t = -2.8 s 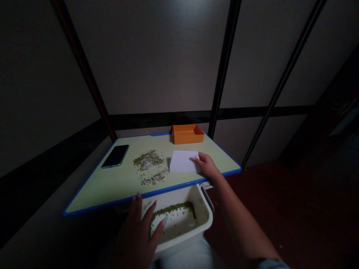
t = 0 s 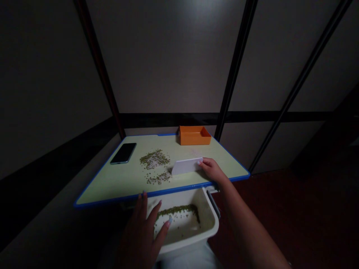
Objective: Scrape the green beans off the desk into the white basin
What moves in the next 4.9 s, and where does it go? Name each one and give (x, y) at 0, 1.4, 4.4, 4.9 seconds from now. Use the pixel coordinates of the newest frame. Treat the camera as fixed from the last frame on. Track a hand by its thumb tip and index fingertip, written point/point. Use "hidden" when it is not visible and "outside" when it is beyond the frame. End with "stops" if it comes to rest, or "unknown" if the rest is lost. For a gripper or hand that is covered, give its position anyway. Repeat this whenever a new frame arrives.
white plastic scraper card: (187, 166) (177, 192) (193, 162) (208, 148)
left hand: (162, 223)/(160, 204) (157, 222)/(158, 203) (153, 219)/(155, 202) (160, 220)/(158, 203)
right hand: (197, 163)/(200, 169) (194, 204)/(183, 194) (205, 169)/(196, 161) (216, 154)/(213, 153)

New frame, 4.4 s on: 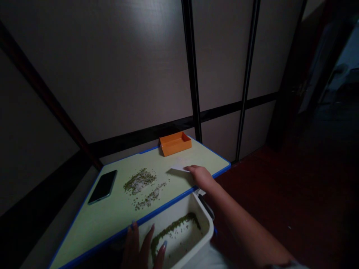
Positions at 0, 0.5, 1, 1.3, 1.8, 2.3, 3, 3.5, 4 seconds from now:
white plastic scraper card: (179, 171) (190, 154) (185, 165) (175, 164) (170, 174) (179, 169) (183, 172) stops
left hand: (154, 249)/(152, 229) (160, 246)/(154, 229) (165, 245)/(157, 229) stops
right hand: (193, 175)/(183, 170) (198, 157)/(196, 156) (192, 160)/(192, 158) (181, 159)/(180, 156) (177, 166)/(174, 162) (186, 160)/(183, 158) (189, 162)/(186, 159) stops

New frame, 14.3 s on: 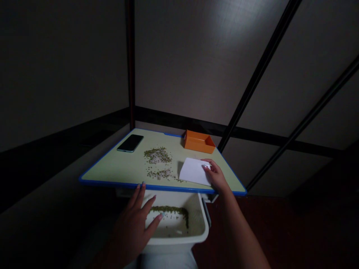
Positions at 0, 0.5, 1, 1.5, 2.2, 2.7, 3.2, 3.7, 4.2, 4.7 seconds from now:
right hand: (202, 166)/(202, 162) (201, 168)/(200, 163) (201, 168)/(200, 163) (205, 166)/(204, 163) (198, 169)/(199, 165) (197, 169)/(197, 166) (197, 171)/(196, 167) (197, 171)/(197, 167) (202, 166)/(201, 163) (202, 166)/(201, 163)

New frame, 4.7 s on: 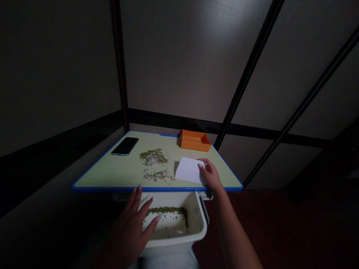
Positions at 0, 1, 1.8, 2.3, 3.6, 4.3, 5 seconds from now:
white plastic scraper card: (189, 170) (188, 170) (187, 171) (186, 171) (182, 171) stops
right hand: (198, 165)/(197, 162) (197, 166)/(197, 163) (196, 167)/(195, 163) (195, 168)/(194, 163) (190, 166)/(190, 162) stops

